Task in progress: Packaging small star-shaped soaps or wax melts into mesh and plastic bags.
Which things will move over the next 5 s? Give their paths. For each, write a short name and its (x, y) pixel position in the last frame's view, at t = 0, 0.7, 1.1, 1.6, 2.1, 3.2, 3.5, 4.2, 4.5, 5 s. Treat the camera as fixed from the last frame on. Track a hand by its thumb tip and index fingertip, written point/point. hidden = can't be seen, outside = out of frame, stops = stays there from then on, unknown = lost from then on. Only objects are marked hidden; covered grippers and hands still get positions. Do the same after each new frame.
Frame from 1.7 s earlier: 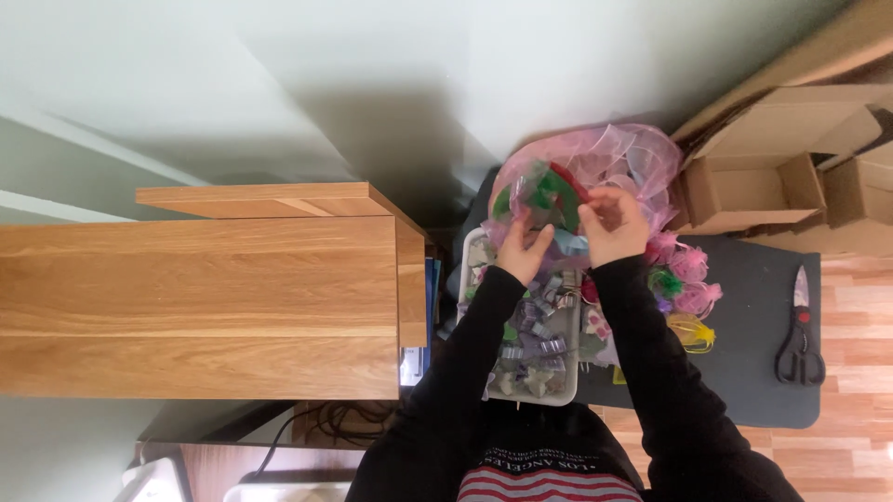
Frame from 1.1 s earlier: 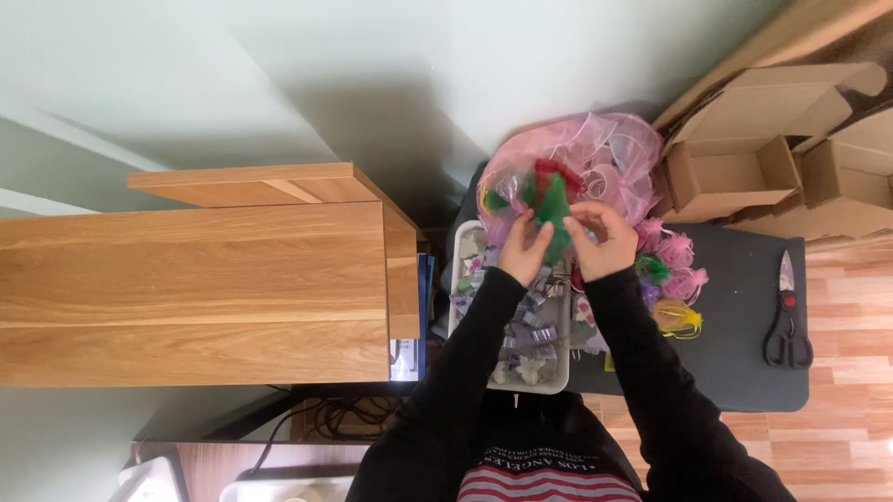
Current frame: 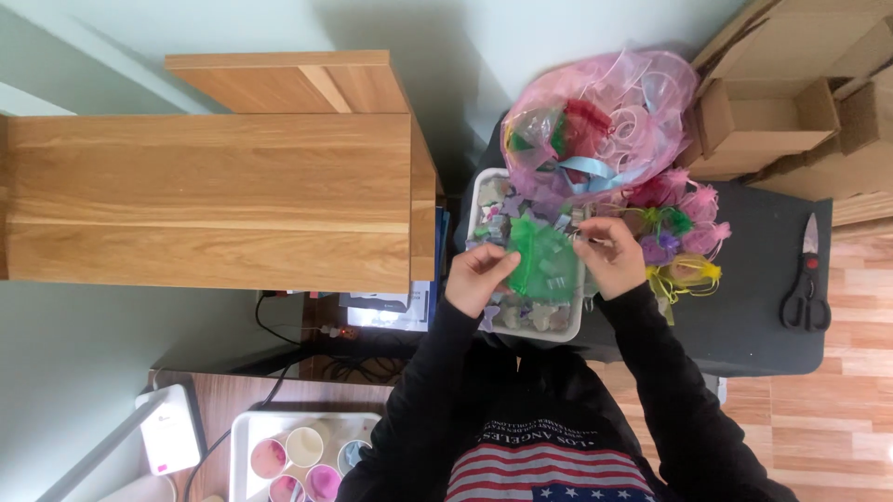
green mesh drawstring bag: (541, 261) (531, 265) (521, 282) (509, 276) (521, 255) (529, 278) (524, 276) (497, 265) (500, 265) (506, 263)
light blue soap: hidden hidden hidden hidden hidden hidden hidden (547, 268) (545, 266) (543, 247)
left hand: (513, 258)/(511, 265) (521, 272)/(517, 272) (532, 285)/(527, 284) (494, 265)/(487, 245) (534, 275)/(520, 254) (551, 309)/(539, 245) (533, 303)/(531, 239) (518, 279)/(494, 243) stops
right hand: (576, 245)/(581, 229) (545, 269)/(554, 262) (534, 284)/(523, 263) (533, 274)/(530, 257) (535, 259)/(536, 259) (538, 285)/(529, 259) (523, 297)/(520, 266) (538, 273)/(545, 258) (539, 272)/(546, 257) (561, 257)/(562, 234)

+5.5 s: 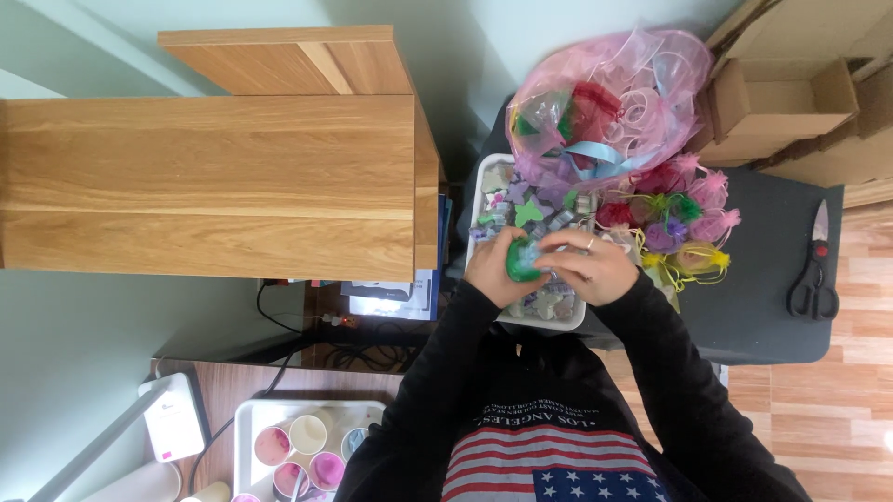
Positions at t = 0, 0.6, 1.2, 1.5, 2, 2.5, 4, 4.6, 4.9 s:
green mesh drawstring bag: (520, 261) (522, 253) (532, 270) (532, 269) (536, 250) (533, 237) (517, 255) (522, 245) (523, 242)
light blue soap: (530, 255) (532, 267) (533, 278) (529, 288) hidden hidden hidden hidden hidden
left hand: (546, 280)/(523, 234) (543, 259)/(518, 230) (539, 253)/(538, 246) (540, 251)/(535, 249) (529, 234)/(520, 227) (549, 266)/(534, 222) (541, 277)/(519, 219) (517, 263)/(516, 254) (517, 260)/(517, 249)
right hand: (553, 268)/(538, 261) (533, 266)/(531, 243) (554, 243)/(556, 240) (552, 243)/(555, 240) (529, 280)/(549, 220) (538, 265)/(550, 222) (519, 264)/(518, 259) (559, 245)/(563, 235) (577, 277)/(563, 268)

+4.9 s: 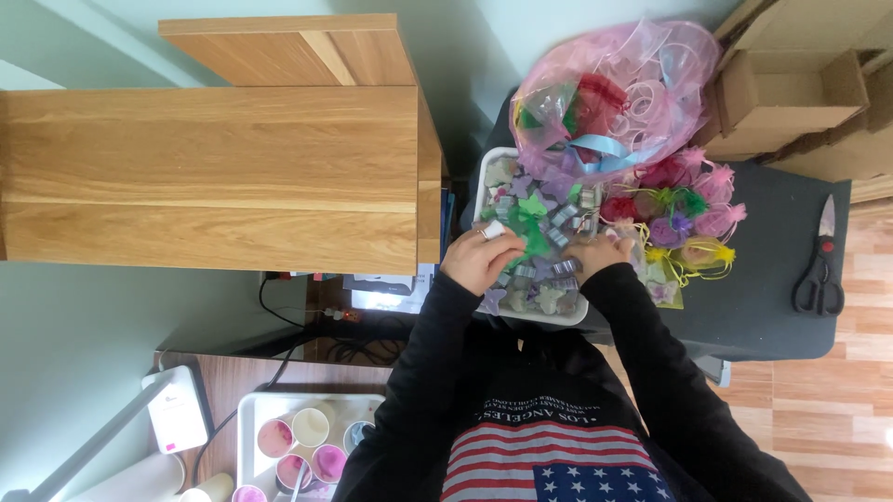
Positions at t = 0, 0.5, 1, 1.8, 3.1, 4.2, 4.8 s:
green mesh drawstring bag: (526, 234) (527, 233) (530, 245) (529, 259) (529, 256) (558, 257) (554, 251)
purple butterfly soap: (565, 266) (566, 229) (545, 225) (546, 248) hidden (547, 258) hidden
left hand: (520, 252)/(520, 242) (522, 260)/(527, 250) (522, 265)/(533, 257) (523, 265)/(533, 257) (527, 251)/(525, 241) (562, 293)/(559, 224) (556, 274)/(544, 224)
right hand: (580, 271)/(566, 261) (582, 244)/(583, 222) (564, 243)/(560, 221) (553, 258)/(543, 229) (546, 259)/(548, 245) (564, 250)/(573, 214) (561, 268)/(557, 248)

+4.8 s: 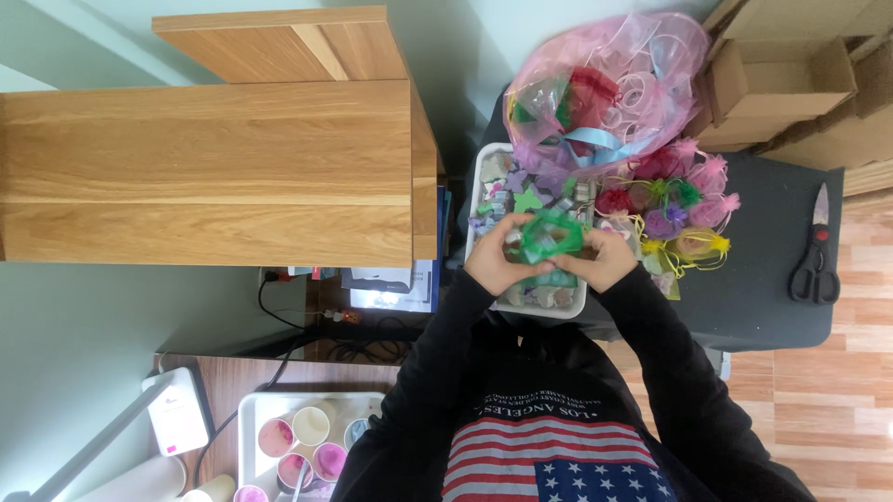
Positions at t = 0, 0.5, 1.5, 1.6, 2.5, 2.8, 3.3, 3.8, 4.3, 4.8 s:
green mesh drawstring bag: (548, 247) (550, 240) (545, 233) (542, 233) (529, 244) (530, 246) (547, 261) (609, 242) (632, 253) (641, 249)
purple butterfly soap: hidden hidden (528, 232) (527, 233) (522, 241) (524, 240) (540, 253) hidden hidden hidden
left hand: (550, 269)/(538, 220) (542, 245)/(536, 220) (514, 209)/(516, 200) (512, 208)/(514, 201) (470, 202)/(475, 204) (467, 204)/(475, 205) (497, 201)/(502, 203) (561, 194)/(564, 195) (601, 223)/(596, 220) (598, 222)/(595, 217)
right hand: (556, 263)/(552, 245) (550, 265)/(552, 230) (574, 217)/(564, 216) (579, 216)/(564, 213) (607, 212)/(578, 218) (619, 211)/(589, 229) (612, 228)/(584, 239) (617, 249)/(616, 229) (636, 248)/(646, 232) (650, 238)/(657, 231)

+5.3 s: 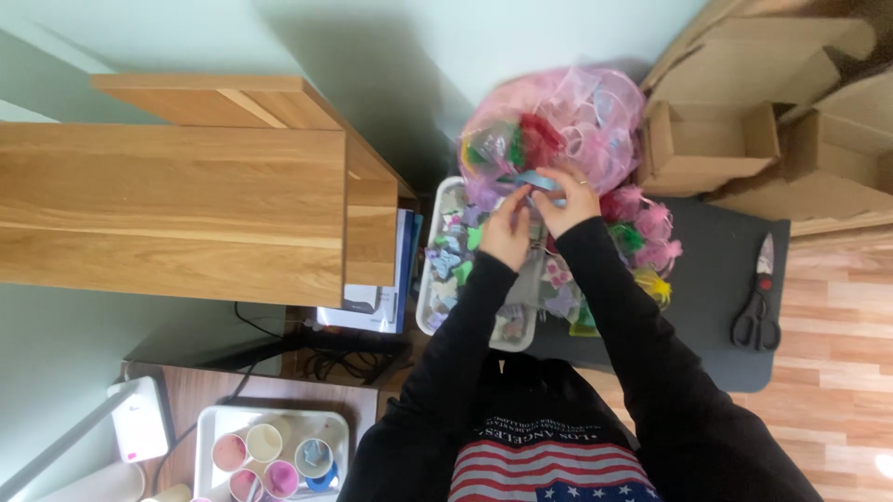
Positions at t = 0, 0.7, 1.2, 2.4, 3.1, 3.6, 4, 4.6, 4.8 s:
red mesh drawstring bag: (539, 139) (548, 187) (493, 288) (443, 308) (451, 310) (457, 289) (457, 287) (461, 290) (461, 295)
green butterfly soap: hidden hidden hidden hidden hidden hidden hidden (527, 283) (500, 280)
left hand: (524, 209)/(526, 185) (509, 199)/(487, 160) (490, 276)/(489, 266) (466, 312)/(451, 302) (466, 332)/(460, 272) (467, 305)/(458, 274) (469, 299)/(459, 273) (475, 306)/(467, 278) (476, 311)/(475, 283)
right hand: (538, 192)/(542, 170) (572, 197)/(568, 184) (524, 289)/(525, 275) (460, 327)/(459, 309) (463, 338)/(462, 328) (499, 316)/(501, 299) (505, 337)/(492, 309) (545, 263)/(523, 268) (516, 272)/(507, 267)

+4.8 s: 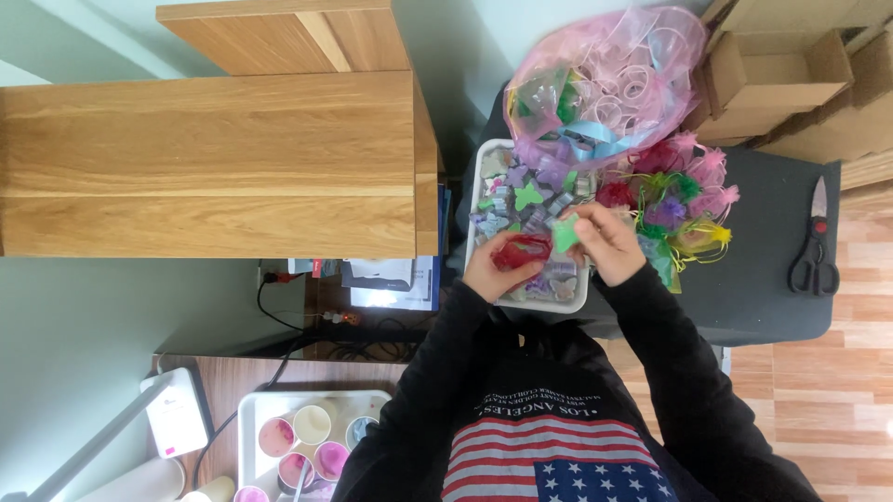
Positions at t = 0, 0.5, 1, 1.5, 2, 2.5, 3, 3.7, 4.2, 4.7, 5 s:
red mesh drawstring bag: (520, 254) (525, 272) (532, 272) (527, 258) (534, 276) (543, 294) (554, 306) (545, 306) (534, 259) (530, 256) (518, 244)
green butterfly soap: (564, 233) (529, 247) (543, 235) (552, 223) (550, 229) (552, 233) (541, 249) hidden hidden hidden hidden
left hand: (538, 268)/(532, 241) (542, 274)/(541, 250) (529, 250)/(540, 244) (532, 247)/(531, 246) (532, 245)/(531, 245) (530, 270)/(531, 261) (531, 283)/(535, 274) (528, 282)/(530, 273) (524, 251)/(527, 246) (539, 270)/(543, 240) (519, 250)/(518, 229)
right hand: (582, 223)/(569, 221) (537, 250)/(546, 232) (549, 229)/(561, 226) (566, 217)/(580, 213) (564, 224)/(577, 222) (569, 218)/(575, 220) (553, 236)/(558, 229) (544, 264)/(540, 259) (540, 271)/(534, 260) (541, 246)/(533, 233) (566, 255)/(567, 241)

